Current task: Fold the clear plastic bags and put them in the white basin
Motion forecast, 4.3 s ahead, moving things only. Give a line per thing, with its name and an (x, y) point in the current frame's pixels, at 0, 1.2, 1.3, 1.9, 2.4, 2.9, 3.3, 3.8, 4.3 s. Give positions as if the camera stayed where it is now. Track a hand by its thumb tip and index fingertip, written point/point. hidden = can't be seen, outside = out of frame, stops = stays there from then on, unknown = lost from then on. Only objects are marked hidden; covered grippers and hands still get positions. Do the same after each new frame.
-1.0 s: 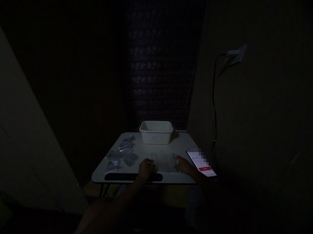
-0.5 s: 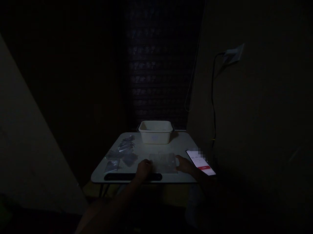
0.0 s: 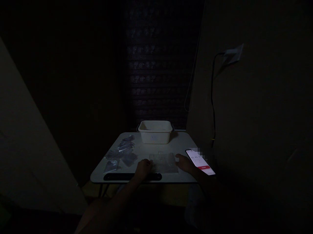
clear plastic bag: (163, 163) (163, 163) (163, 162) (164, 162) (163, 163) (165, 163) (163, 162) (160, 153) (160, 159)
left hand: (151, 163)/(151, 165) (162, 166)/(161, 159) (162, 167)/(160, 159) (161, 165)/(160, 157) (161, 166)/(157, 157) (162, 167)/(162, 160) (168, 174)/(167, 175) (152, 147)/(153, 148) (151, 151)/(154, 154)
right hand: (176, 163)/(175, 157) (166, 164)/(165, 156) (166, 165)/(165, 157) (167, 163)/(166, 155) (167, 165)/(168, 156) (172, 157)/(171, 150) (172, 155)/(172, 149) (179, 144)/(171, 150) (168, 154)/(167, 154)

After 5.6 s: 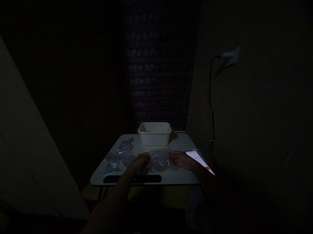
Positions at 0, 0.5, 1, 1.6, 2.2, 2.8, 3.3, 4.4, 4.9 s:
clear plastic bag: (160, 161) (162, 164) (163, 166) (161, 166) (162, 166) (159, 165) (162, 165) (163, 165) (160, 165)
left hand: (151, 159)/(154, 156) (149, 163)/(153, 162) (151, 158)/(152, 161) (153, 171)/(151, 161) (161, 172)/(158, 162) (160, 172)/(157, 163) unknown
right hand: (172, 157)/(169, 154) (173, 160)/(172, 158) (175, 155)/(172, 152) (167, 167)/(166, 158) (167, 167)/(166, 159) (159, 170)/(157, 162) (167, 167)/(166, 159) (169, 163)/(169, 156) (163, 167)/(161, 160)

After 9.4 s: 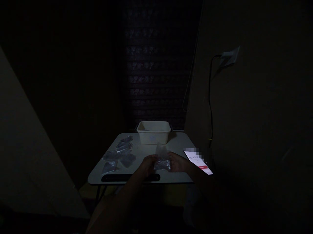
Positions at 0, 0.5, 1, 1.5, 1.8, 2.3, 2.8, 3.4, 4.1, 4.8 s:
clear plastic bag: (162, 159) (162, 159) (162, 158) (162, 157) (163, 157) (162, 160) (162, 163) (162, 165) (158, 166) (159, 165)
right hand: (168, 154)/(164, 159) (166, 155)/(162, 160) (164, 159)/(163, 158) (165, 158)/(164, 157) (166, 158)/(165, 156) (170, 160)/(164, 154) (170, 157)/(167, 155) (171, 163)/(166, 157) (157, 171)/(157, 162) (156, 178)/(155, 162)

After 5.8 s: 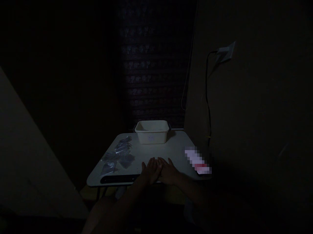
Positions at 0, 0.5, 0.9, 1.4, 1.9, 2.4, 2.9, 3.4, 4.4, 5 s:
left hand: (161, 167)/(158, 161) (156, 171)/(157, 164) (157, 169)/(155, 162) (157, 170)/(154, 162) (155, 168)/(150, 161) (158, 170)/(157, 162) (159, 170)/(158, 162) (159, 170)/(159, 164) (159, 171)/(159, 166) (158, 170)/(158, 162)

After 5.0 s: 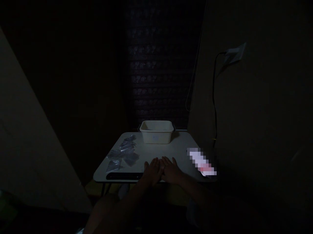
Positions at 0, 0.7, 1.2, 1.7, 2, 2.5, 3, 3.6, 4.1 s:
clear plastic bag: (161, 165) (162, 165) (162, 165) (161, 165) (163, 164) (159, 164) (160, 160) (156, 151) (155, 156)
left hand: (162, 169)/(162, 162) (162, 172)/(161, 163) (162, 171)/(162, 163) (162, 172)/(162, 164) (155, 158)/(157, 156) (152, 157)/(154, 155) (154, 159)/(155, 159) (156, 157)/(155, 154) (152, 152)/(151, 153)

